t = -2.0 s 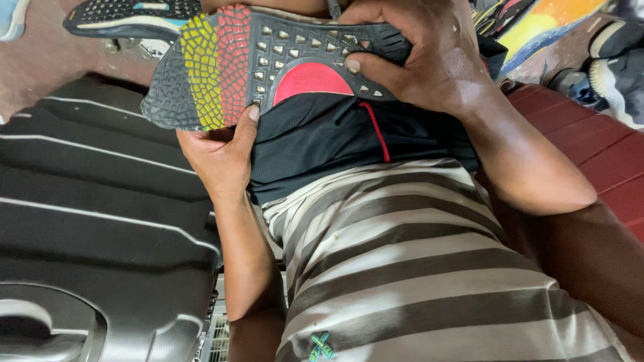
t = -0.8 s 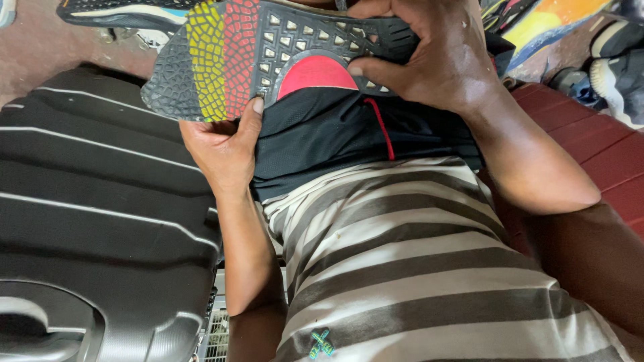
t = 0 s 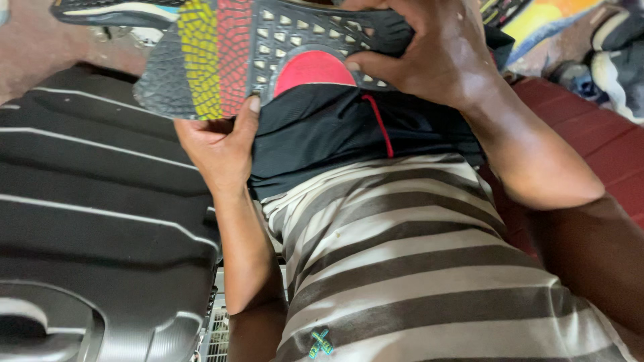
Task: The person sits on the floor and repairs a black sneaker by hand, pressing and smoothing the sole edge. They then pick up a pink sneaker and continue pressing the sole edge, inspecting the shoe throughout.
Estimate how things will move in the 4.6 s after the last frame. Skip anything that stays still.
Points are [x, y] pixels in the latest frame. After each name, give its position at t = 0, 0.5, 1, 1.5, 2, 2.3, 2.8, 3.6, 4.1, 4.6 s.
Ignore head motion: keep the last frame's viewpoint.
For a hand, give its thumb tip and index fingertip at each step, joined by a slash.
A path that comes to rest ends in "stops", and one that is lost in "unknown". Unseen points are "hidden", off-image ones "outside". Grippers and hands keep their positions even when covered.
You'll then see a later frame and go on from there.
black shoe sole with red and yellow tread: [274, 52] [276, 52] [280, 54] [282, 54] [283, 56] [287, 57] [307, 57] [347, 77] [340, 77] [351, 83]
left hand: [256, 101]/[207, 76] [266, 103]/[215, 72] [265, 102]/[220, 76] [251, 95]/[214, 72] [243, 95]/[212, 78] [236, 97]/[210, 76] [225, 82]/[208, 59] [259, 115]/[239, 87] [247, 118]/[225, 87] [250, 133]/[233, 101]
right hand: [360, 63]/[361, 15] [366, 66]/[364, 13] [361, 58]/[363, 20] [358, 52]/[364, 16] [392, 22]/[408, 10] [408, 47]/[431, 31] [422, 74]/[448, 58] [462, 65]/[475, 79] [447, 58]/[460, 62] [465, 69]/[474, 75]

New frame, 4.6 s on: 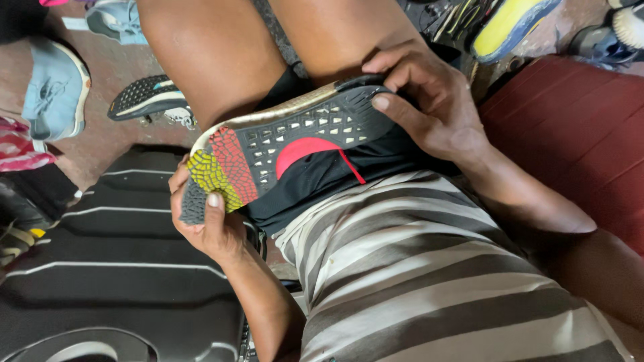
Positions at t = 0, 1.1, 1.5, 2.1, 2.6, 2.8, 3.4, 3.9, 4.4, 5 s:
black shoe sole with red and yellow tread: [282, 139] [311, 130] [315, 133] [316, 142] [315, 150] [310, 153] [296, 156] [300, 155] [291, 139] [279, 138]
left hand: [216, 196]/[203, 173] [276, 181]/[248, 151] [278, 161]/[249, 136] [276, 170]/[250, 145] [269, 183]/[240, 157] [267, 188]/[240, 162] [253, 188]/[233, 170] [253, 181]/[234, 165] [245, 170]/[227, 156] [240, 169]/[226, 160]
right hand: [376, 101]/[389, 102] [400, 58]/[410, 58] [380, 65]/[398, 65] [385, 74]/[403, 77] [378, 71]/[405, 75] [374, 73]/[403, 74] [371, 106]/[368, 85] [348, 117]/[386, 89] [341, 97]/[377, 86] [329, 88]/[365, 89]

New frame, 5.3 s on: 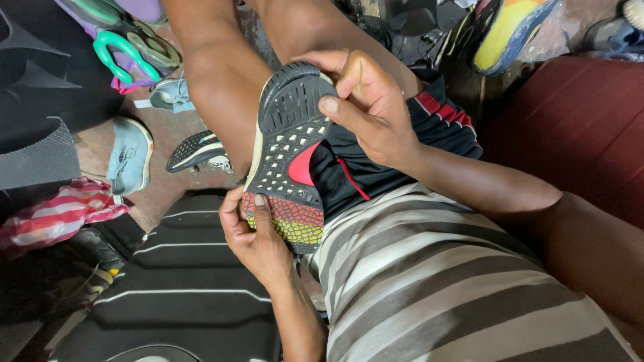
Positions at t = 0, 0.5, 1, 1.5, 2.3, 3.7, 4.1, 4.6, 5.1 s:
black shoe sole with red and yellow tread: [286, 163] [284, 165] [278, 174] [273, 175] [274, 177] [294, 171] [300, 174] [288, 173] [282, 172]
left hand: [260, 194]/[248, 187] [259, 198]/[245, 193] [262, 204]/[251, 200] [273, 205]/[263, 199] [280, 203]/[272, 197] [287, 197]/[271, 189] [289, 196]/[274, 189] [284, 199]/[272, 192] [281, 199]/[269, 193]
right hand: [323, 103]/[346, 98] [322, 98]/[338, 92] [293, 120]/[320, 107] [236, 97]/[254, 84] [238, 115]/[224, 85] [258, 84]/[274, 67] [261, 76]/[278, 63] [261, 141]/[252, 65] [279, 93]/[257, 64]

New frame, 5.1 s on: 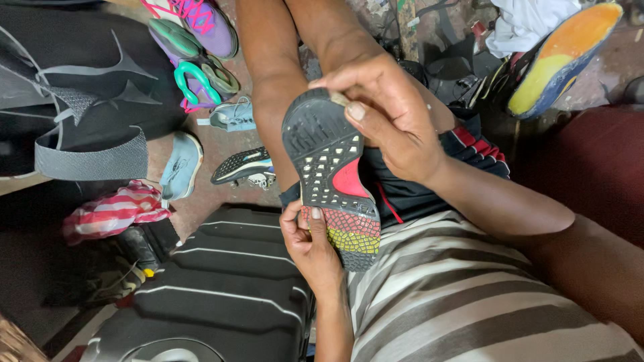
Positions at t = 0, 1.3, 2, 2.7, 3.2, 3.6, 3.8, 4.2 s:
black shoe sole with red and yellow tread: [330, 181] [343, 180] [342, 180] [342, 177] [346, 179] [348, 179] stops
left hand: [318, 210]/[307, 203] [325, 205]/[309, 196] [325, 205]/[308, 195] [323, 202]/[309, 194] [322, 203]/[309, 194] [324, 204]/[311, 195] [325, 203]/[313, 195] [329, 201]/[316, 192]
right hand: [352, 111]/[338, 87] [355, 121]/[357, 99] [357, 116]/[355, 114] [353, 105]/[359, 102] [375, 88]/[351, 82] [351, 108]/[353, 82] [338, 132]/[327, 100] [334, 112]/[335, 93]

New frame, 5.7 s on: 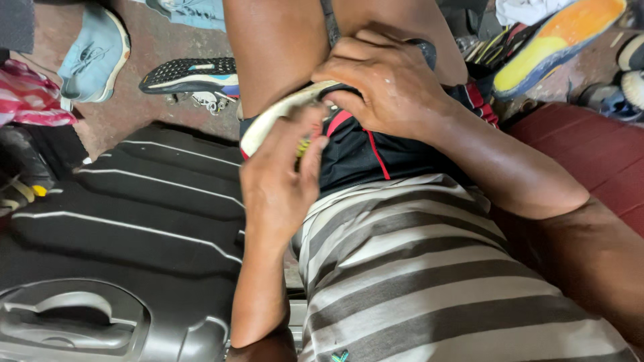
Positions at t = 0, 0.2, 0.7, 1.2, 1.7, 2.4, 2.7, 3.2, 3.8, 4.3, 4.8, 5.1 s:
black shoe sole with red and yellow tread: [327, 106] [327, 110] [326, 105] [328, 104] [337, 118] [345, 118] [349, 115] [351, 113] [355, 114] [359, 114] stops
left hand: [324, 136]/[316, 111] [305, 123]/[281, 79] [307, 122]/[289, 87] [316, 129]/[284, 93] [330, 152]/[291, 131] [328, 142]/[310, 139] [329, 142]/[313, 138] [330, 139]/[315, 140] [329, 137]/[316, 142] [335, 147]/[320, 142] [338, 165]/[325, 154] [335, 159]/[321, 147]
right hand: [330, 102]/[321, 77] [330, 103]/[318, 81] [325, 106]/[322, 96] [333, 113]/[338, 101] [338, 132]/[343, 116] [335, 143]/[339, 124] [335, 145]/[339, 129] [339, 139]/[345, 131] [333, 134]/[344, 118] [336, 152]/[329, 129] [343, 156]/[340, 126] [344, 156]/[348, 137]

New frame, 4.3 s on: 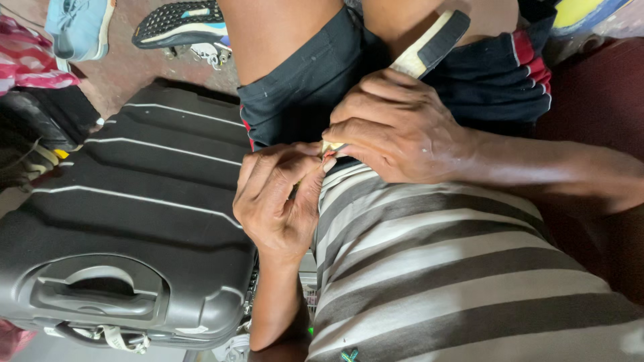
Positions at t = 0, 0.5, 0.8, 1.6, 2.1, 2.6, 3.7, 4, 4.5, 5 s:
black shoe sole with red and yellow tread: [362, 113] [367, 107] [365, 107] [367, 107] [368, 103] [373, 100] stops
left hand: [334, 157]/[314, 157] [339, 177]/[321, 169] [334, 168]/[316, 159] [334, 169]/[318, 160] [341, 164]/[305, 152] [329, 159]/[307, 143] [328, 160]/[319, 156] [330, 158]/[323, 155] [328, 151]/[316, 154] [325, 148]/[306, 151]
right hand: [336, 156]/[326, 132] [345, 160]/[338, 129] [346, 159]/[349, 140] [338, 172]/[343, 160] [348, 160]/[349, 152] [344, 152]/[345, 142] [342, 152]/[329, 120] [337, 149]/[328, 120] [334, 160]/[326, 136] [337, 167]/[331, 142]

